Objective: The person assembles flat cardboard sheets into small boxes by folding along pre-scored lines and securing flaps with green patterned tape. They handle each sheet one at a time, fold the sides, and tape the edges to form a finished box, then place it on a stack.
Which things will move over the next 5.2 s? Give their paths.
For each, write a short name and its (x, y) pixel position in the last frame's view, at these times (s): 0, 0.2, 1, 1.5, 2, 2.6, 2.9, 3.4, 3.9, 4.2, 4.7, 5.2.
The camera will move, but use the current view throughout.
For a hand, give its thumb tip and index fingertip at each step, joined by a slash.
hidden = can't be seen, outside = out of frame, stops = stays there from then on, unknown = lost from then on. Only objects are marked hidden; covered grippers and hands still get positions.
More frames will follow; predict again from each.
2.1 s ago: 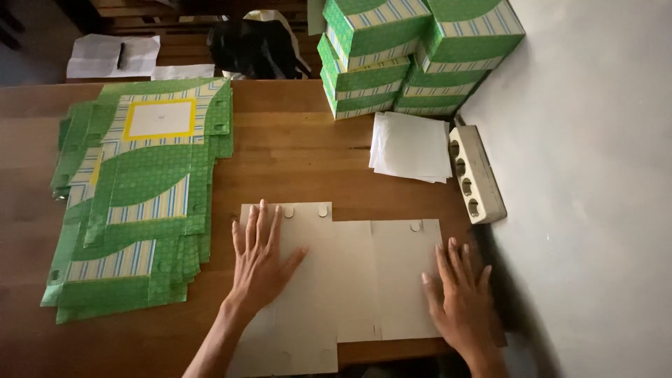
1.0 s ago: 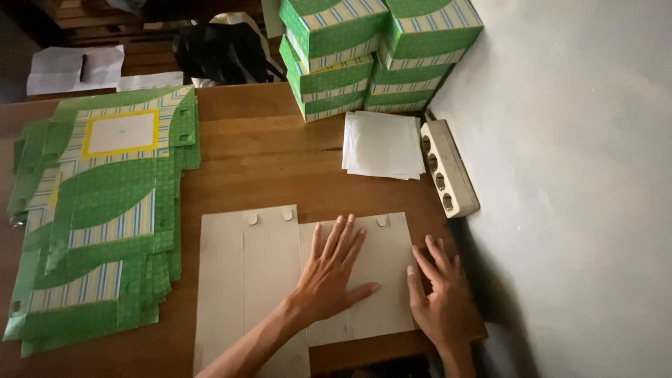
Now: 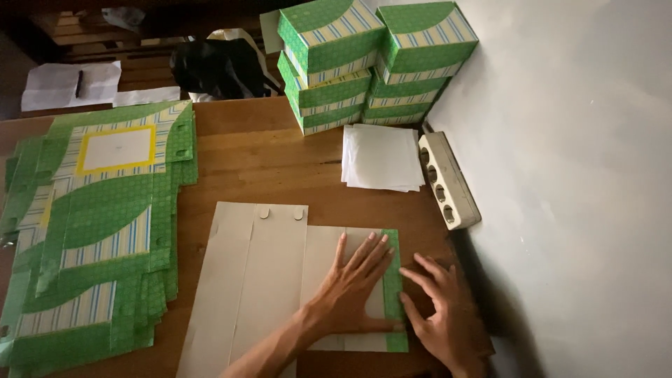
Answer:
green patterned cardboard box blank: (294, 288) (295, 287) (295, 288) (295, 286) (295, 286) (295, 287) (295, 287) (295, 288) (295, 289) (294, 290) (295, 286) (318, 319)
left hand: (401, 326)/(395, 251) (400, 330)/(392, 252) (397, 338)/(388, 249) (398, 336)/(388, 248) (397, 342)/(390, 249) (396, 343)/(389, 249) (395, 345)/(389, 249) (394, 342)/(389, 250) (395, 344)/(390, 250) (393, 343)/(390, 252) (365, 268)/(364, 223) (239, 370)/(228, 325)
right hand: (402, 296)/(400, 271) (403, 317)/(411, 273) (398, 246)/(412, 221) (399, 292)/(408, 251) (395, 327)/(408, 254) (398, 277)/(410, 246) (396, 260)/(407, 241) (397, 300)/(406, 247) (396, 295)/(406, 247) (399, 262)/(408, 240) (410, 295)/(397, 277) (443, 308)/(428, 295)

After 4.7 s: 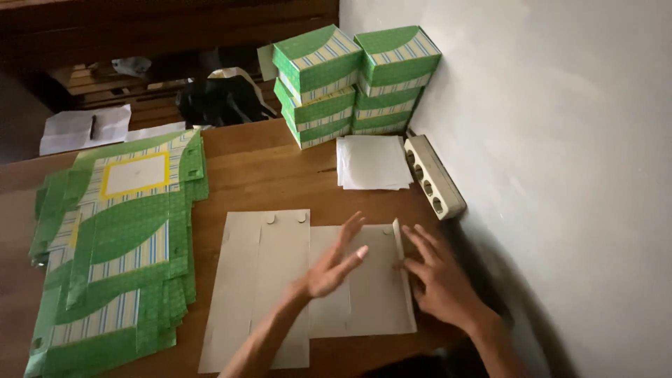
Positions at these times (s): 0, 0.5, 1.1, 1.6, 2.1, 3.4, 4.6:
green patterned cardboard box blank: (304, 281) (327, 291) (365, 308) (371, 311) (302, 274) (302, 272) (299, 277)
left hand: (365, 251)/(361, 215) (258, 369)/(245, 327) (284, 374)/(283, 341) unknown
right hand: (411, 280)/(397, 264) (432, 268)/(420, 262) (446, 280)/(443, 251) (467, 278)/(454, 244) (434, 251)/(432, 240) (387, 267)/(381, 256) (385, 236)/(393, 213)

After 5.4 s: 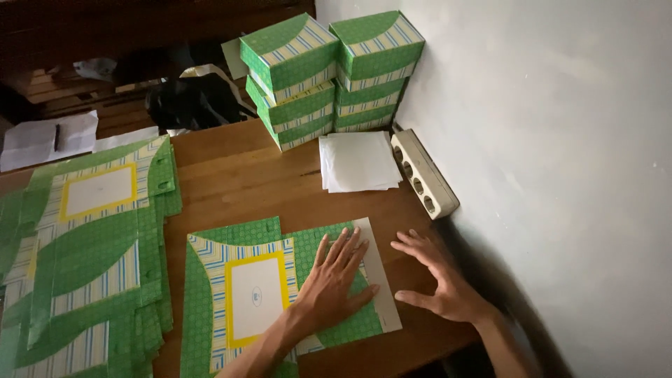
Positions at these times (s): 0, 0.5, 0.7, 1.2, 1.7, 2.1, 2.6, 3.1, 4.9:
right hand: (394, 297)/(390, 246) (374, 254)/(378, 220) (371, 238)/(375, 213) (376, 273)/(381, 232) (388, 286)/(390, 253) (378, 242)/(383, 218) (374, 263)/(382, 228) (387, 311)/(386, 269) (396, 276)/(388, 286)

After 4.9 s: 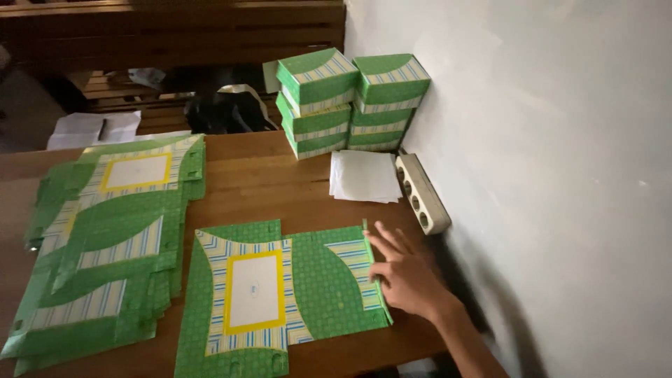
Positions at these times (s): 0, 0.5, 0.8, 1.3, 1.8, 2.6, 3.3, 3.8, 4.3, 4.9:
green patterned cardboard box blank: (284, 289) (282, 297) (248, 282) (293, 236) (303, 246) stops
right hand: (384, 278)/(376, 286) (377, 301)/(378, 270) (349, 334)/(350, 306) (316, 322)/(323, 297) (339, 333)/(345, 326) (349, 321)/(348, 306) (356, 328)/(343, 298) (351, 315)/(350, 286) (349, 307)/(349, 283) (356, 326)/(349, 292)

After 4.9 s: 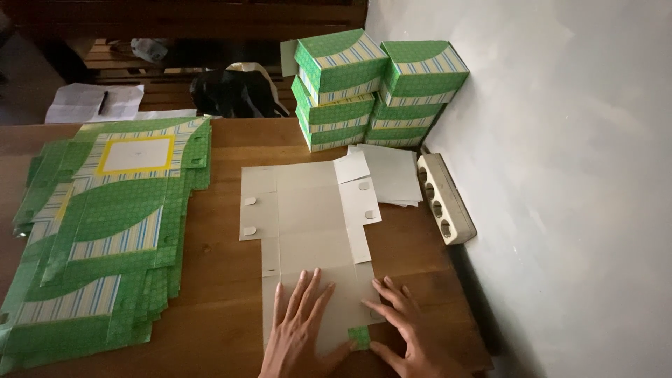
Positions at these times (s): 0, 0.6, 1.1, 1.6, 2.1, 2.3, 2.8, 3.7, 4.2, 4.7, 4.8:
left hand: (356, 341)/(333, 283) (356, 342)/(333, 286) (355, 343)/(333, 284) (355, 345)/(334, 283) (338, 343)/(325, 300) (284, 368)/(269, 338) (294, 373)/(279, 343) (294, 339)/(286, 292) (292, 349)/(286, 292) (299, 358)/(287, 291) (297, 353)/(286, 292)
right hand: (368, 341)/(361, 301) (365, 322)/(364, 293) (367, 336)/(361, 300) (365, 337)/(360, 301) (363, 325)/(359, 302) (366, 328)/(357, 305) (312, 338)/(311, 303) (302, 341)/(310, 302) stops

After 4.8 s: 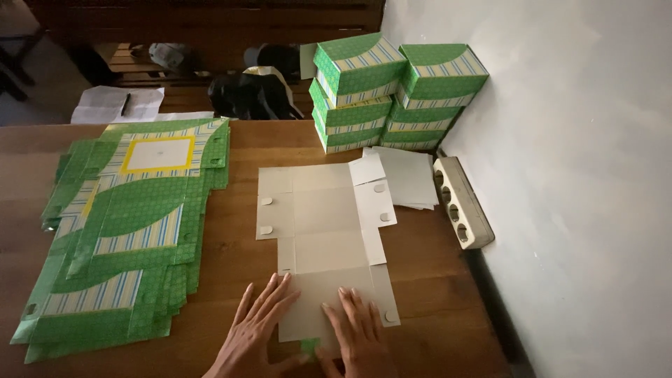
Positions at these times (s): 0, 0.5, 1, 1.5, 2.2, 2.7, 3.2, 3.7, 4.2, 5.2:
left hand: (311, 354)/(301, 293) (300, 330)/(298, 287) (314, 371)/(298, 289) (312, 348)/(302, 290) (299, 364)/(313, 335) (296, 347)/(285, 346) (303, 332)/(293, 322) (349, 362)/(316, 315) outside/(373, 319) outside/(372, 320)
right hand: (315, 345)/(325, 305) (317, 344)/(324, 304) (315, 343)/(325, 304) (315, 342)/(325, 303) (396, 348)/(358, 348) (396, 341)/(401, 337) (378, 316)/(392, 318) (376, 318)/(369, 317) (380, 320)/(375, 295) (375, 305)/(386, 272)

